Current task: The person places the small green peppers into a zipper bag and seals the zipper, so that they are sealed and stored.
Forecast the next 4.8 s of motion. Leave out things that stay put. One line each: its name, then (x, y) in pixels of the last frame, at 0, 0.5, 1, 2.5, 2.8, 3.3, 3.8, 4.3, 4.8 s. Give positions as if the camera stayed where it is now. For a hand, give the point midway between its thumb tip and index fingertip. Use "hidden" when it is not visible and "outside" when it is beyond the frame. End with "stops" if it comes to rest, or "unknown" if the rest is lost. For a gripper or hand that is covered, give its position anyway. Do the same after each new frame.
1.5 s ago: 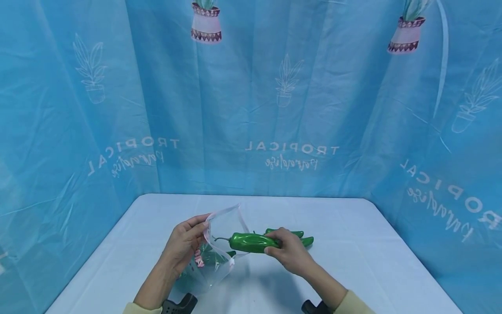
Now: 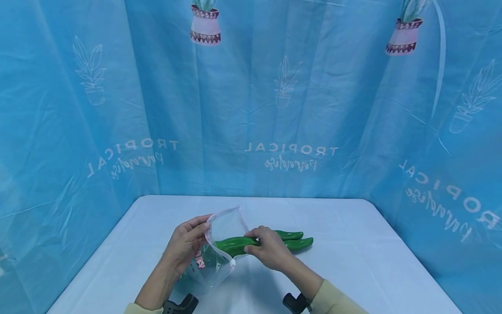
small green pepper: (233, 247) (228, 248) (223, 250) (218, 253) stops
right hand: (238, 242) (233, 240) (227, 241) (248, 231) (254, 229) (263, 229) (274, 230) (283, 233) (290, 236)

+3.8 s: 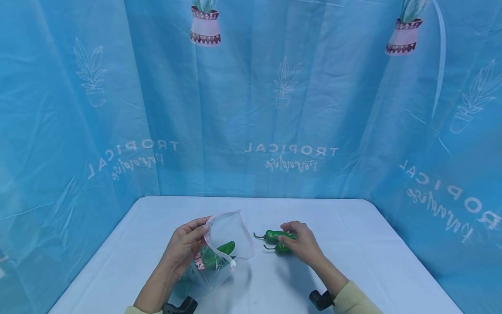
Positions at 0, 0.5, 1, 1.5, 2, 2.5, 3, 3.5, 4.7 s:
small green pepper: (288, 248) (288, 248) (288, 248) (294, 245) (294, 245) (295, 247) (295, 248) (296, 246) (300, 242)
right hand: (274, 231) (284, 233) (290, 236) (295, 240) (298, 243) (298, 246) (298, 248) (299, 247) (298, 242)

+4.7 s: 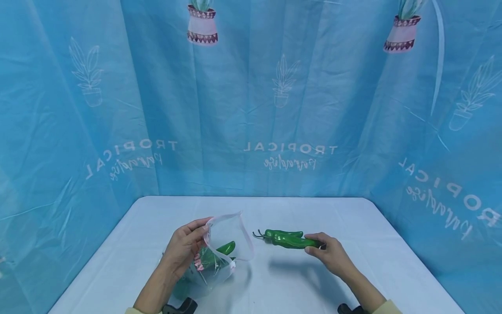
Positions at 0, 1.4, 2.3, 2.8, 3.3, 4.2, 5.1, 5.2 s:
small green pepper: (293, 242) (260, 242) (243, 243) (236, 243) (232, 243) (225, 244) (216, 243) (216, 243)
right hand: (298, 241) (267, 241) (250, 241) (242, 241) (237, 241) (227, 240) (237, 235) (239, 234)

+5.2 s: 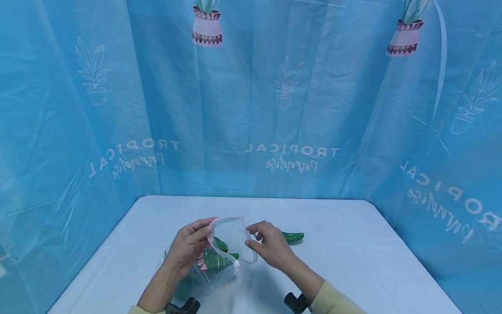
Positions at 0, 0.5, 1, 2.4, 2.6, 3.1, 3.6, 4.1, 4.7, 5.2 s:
right hand: (241, 234) (252, 232) (267, 233) (283, 230) (285, 231) (287, 235) (287, 237) (288, 239) (291, 238) (293, 240)

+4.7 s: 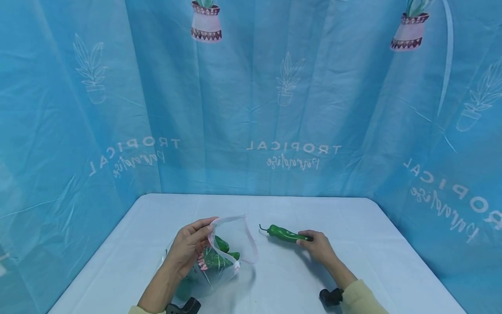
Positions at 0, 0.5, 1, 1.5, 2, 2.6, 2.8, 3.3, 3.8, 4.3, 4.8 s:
small green pepper: (286, 235) (288, 236) (287, 237) (286, 238) (274, 244) (258, 248) (253, 248) (240, 246) (233, 245) (227, 246) (223, 248)
right hand: (292, 236) (295, 238) (292, 239) (292, 240) (281, 245) (265, 247) (260, 246) (247, 244) (239, 243) (232, 244) (229, 242)

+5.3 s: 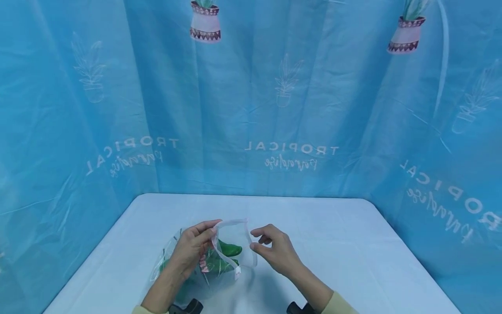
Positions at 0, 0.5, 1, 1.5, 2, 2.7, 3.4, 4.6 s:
clear zipper bag: (206, 263) (202, 264) (200, 267) (201, 269) stops
left hand: (214, 224) (219, 227) (226, 231) (236, 235) (240, 241) (241, 248) (243, 292) unknown
right hand: (246, 238) (255, 244) (263, 251) (269, 261) (269, 269) (266, 276) (259, 290) (251, 304)

